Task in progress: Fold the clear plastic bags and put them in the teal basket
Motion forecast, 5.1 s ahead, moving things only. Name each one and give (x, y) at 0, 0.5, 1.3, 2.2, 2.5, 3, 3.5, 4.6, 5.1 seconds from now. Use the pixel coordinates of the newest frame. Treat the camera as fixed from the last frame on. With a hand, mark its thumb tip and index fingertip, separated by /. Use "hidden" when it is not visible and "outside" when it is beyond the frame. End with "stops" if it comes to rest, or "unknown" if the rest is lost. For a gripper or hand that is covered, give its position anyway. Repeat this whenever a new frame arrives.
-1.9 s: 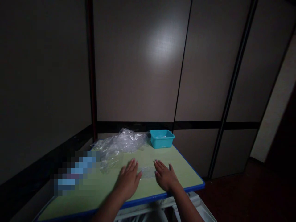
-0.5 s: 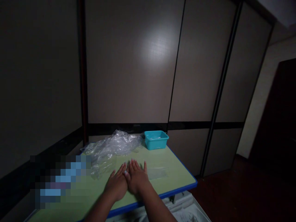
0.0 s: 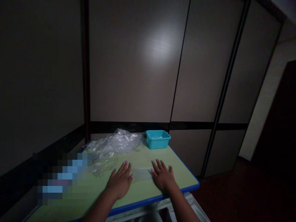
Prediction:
folded clear plastic bag: (142, 175) (143, 174) (134, 170) (133, 169) (133, 168) (133, 168) (132, 169) (130, 172) (131, 169)
left hand: (132, 175)/(131, 164) (127, 172)/(129, 163) (127, 170)/(128, 160) (127, 177)/(125, 169) (127, 172)/(125, 170) (128, 165)/(126, 166) (126, 174)/(123, 165) (126, 169)/(123, 167) (126, 168)/(126, 168)
right hand: (153, 169)/(153, 161) (157, 168)/(158, 159) (135, 161)/(135, 148) (138, 164)/(139, 151) unknown

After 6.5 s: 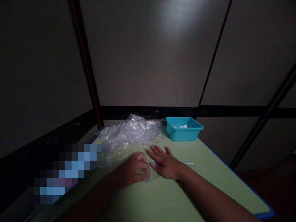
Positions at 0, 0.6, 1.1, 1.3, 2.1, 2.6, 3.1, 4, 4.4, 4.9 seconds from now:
left hand: (146, 178)/(149, 176) (145, 171)/(143, 171) (144, 169)/(141, 169) (144, 169)/(140, 169) (141, 166)/(139, 164) (143, 168)/(147, 152) (131, 175)/(138, 170) (132, 172)/(138, 171) (130, 173)/(137, 173) (138, 175)/(139, 169)

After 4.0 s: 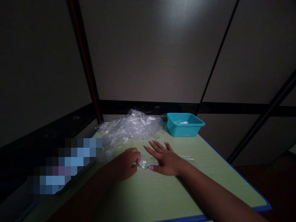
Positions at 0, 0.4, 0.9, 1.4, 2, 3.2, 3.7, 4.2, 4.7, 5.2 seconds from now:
left hand: (132, 166)/(138, 165) (131, 167)/(137, 167) (138, 169)/(139, 163) (140, 166)/(139, 166) (138, 163)/(138, 164) (140, 161)/(139, 158) (140, 163)/(141, 163) (139, 164)/(140, 161) (136, 163)/(141, 163) (134, 159)/(140, 156)

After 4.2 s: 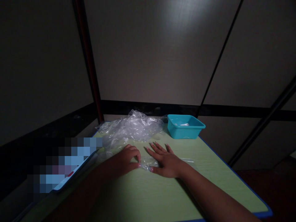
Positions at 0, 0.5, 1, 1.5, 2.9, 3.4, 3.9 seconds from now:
left hand: (139, 165)/(139, 163) (136, 164)/(140, 164) (134, 160)/(140, 157) (144, 162)/(149, 148) (145, 165)/(149, 148) (142, 163)/(146, 147) (139, 162)/(143, 147)

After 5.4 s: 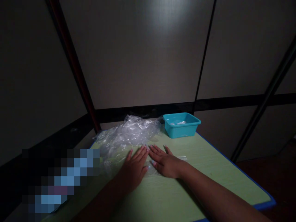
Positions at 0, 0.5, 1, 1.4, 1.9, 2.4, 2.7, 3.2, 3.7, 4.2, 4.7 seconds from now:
folded clear plastic bag: (153, 170) (152, 167) (150, 166) (151, 170) (150, 167) (152, 165) (151, 166) (176, 163) (174, 162) stops
right hand: (153, 164)/(148, 149) (151, 172)/(147, 150) (151, 172)/(148, 150) (151, 167)/(148, 150) (150, 167)/(146, 148) (145, 181)/(142, 156) (145, 181)/(142, 157) (149, 181)/(144, 158) (149, 179)/(141, 159) (149, 178)/(140, 157) (150, 167)/(146, 152)

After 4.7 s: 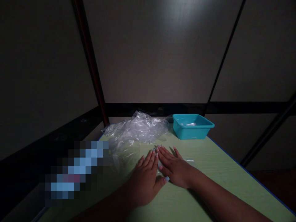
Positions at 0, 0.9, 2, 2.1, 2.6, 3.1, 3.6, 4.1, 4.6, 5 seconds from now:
folded clear plastic bag: (186, 163) (162, 168) (173, 166) (173, 166) (173, 166) (173, 166) (173, 166) (175, 165) (174, 162) (174, 162)
left hand: (167, 178)/(160, 156) (163, 173)/(161, 153) (154, 169)/(164, 160) (154, 168)/(164, 160) (155, 168)/(161, 164) stops
right hand: (160, 167)/(156, 151) (160, 164)/(156, 150) (181, 157)/(184, 156) (182, 158)/(185, 156) (183, 159)/(186, 156) (183, 159)/(188, 161) (186, 162)/(187, 162) (190, 160)/(189, 163) (185, 153)/(181, 147) (179, 147)/(179, 143)

